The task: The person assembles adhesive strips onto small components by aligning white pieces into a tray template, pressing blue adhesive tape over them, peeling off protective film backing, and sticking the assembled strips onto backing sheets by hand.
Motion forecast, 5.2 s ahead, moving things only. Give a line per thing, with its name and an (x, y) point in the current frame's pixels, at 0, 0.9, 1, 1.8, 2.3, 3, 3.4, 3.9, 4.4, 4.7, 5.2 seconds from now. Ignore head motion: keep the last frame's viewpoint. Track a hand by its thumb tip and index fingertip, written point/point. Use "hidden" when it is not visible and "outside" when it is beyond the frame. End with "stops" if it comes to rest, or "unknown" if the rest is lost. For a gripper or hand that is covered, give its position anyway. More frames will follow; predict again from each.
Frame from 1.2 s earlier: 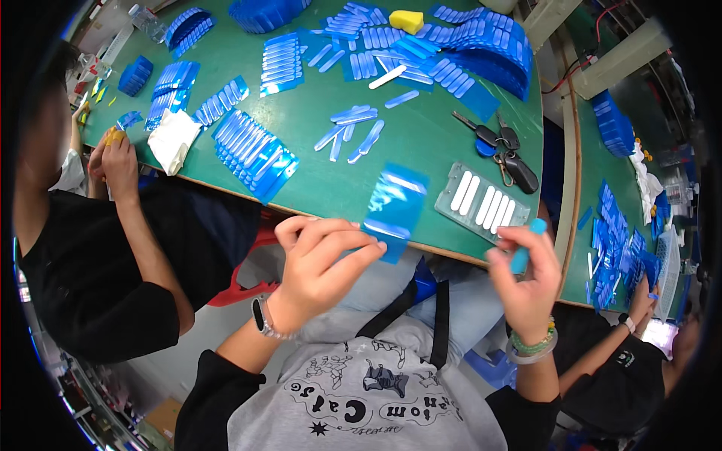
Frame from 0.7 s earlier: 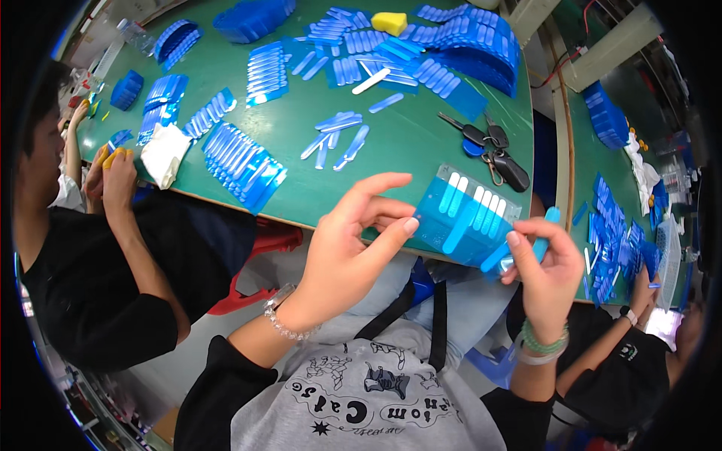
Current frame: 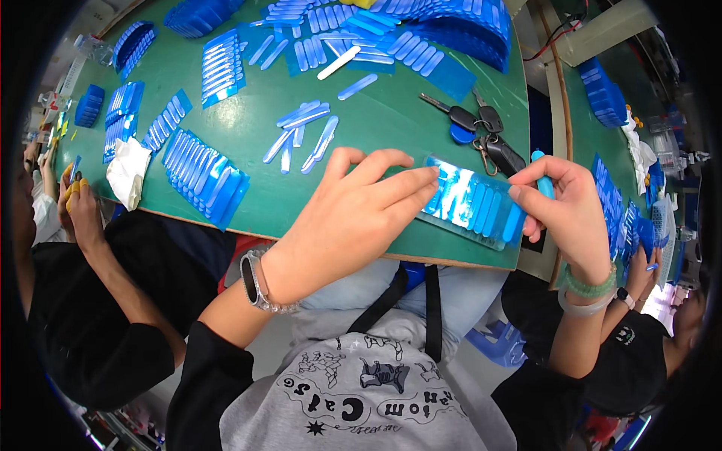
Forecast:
translucent blue adhesive film sheet: (476, 203) (456, 200) (457, 201) (460, 201) (464, 201) stops
light blue stick-shaped scraper tool: (544, 180) (537, 208) (538, 208) (529, 225) (549, 218) hidden hidden hidden hidden hidden hidden
left hand: (399, 207)/(428, 185) (406, 193)/(415, 191) (406, 193)/(415, 190) (407, 194)/(417, 190) (411, 192)/(417, 189) (416, 196)/(419, 188) (416, 196)/(420, 189) (415, 201)/(431, 196) (421, 204)/(438, 196) (426, 205)/(438, 198) (433, 213)/(447, 206)
right hand: (513, 191)/(513, 187) (511, 214)/(514, 207) (511, 214)/(513, 207) (506, 239)/(511, 232) (528, 231)/(527, 221) (453, 212)/(453, 205) (454, 209)/(453, 196) (466, 205)/(466, 193) (478, 201)/(481, 191) (475, 211)/(478, 202) (483, 212)/(487, 206)

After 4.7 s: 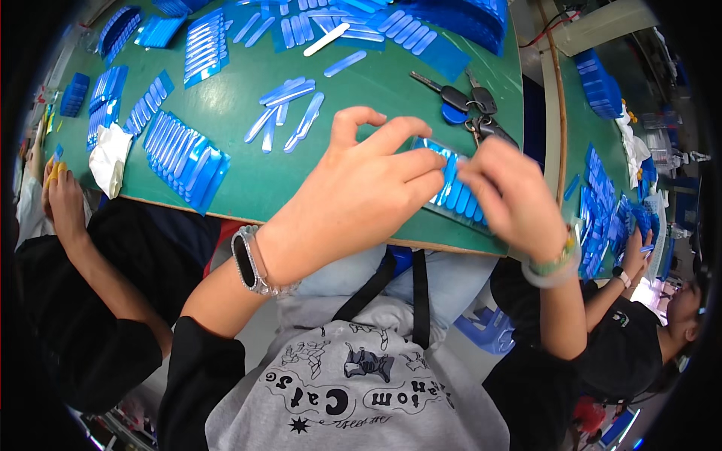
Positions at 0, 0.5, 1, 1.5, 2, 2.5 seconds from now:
left hand: (415, 187)/(428, 180) (423, 195)/(437, 188) (427, 197)/(446, 190) (434, 201)/(457, 191) (434, 206)/(463, 198) (428, 206)/(461, 198)
right hand: (467, 194)/(470, 185) (474, 195)/(479, 189) (480, 198)/(486, 191) (490, 203)/(495, 197) (488, 224)/(491, 214) (500, 197)/(505, 194)

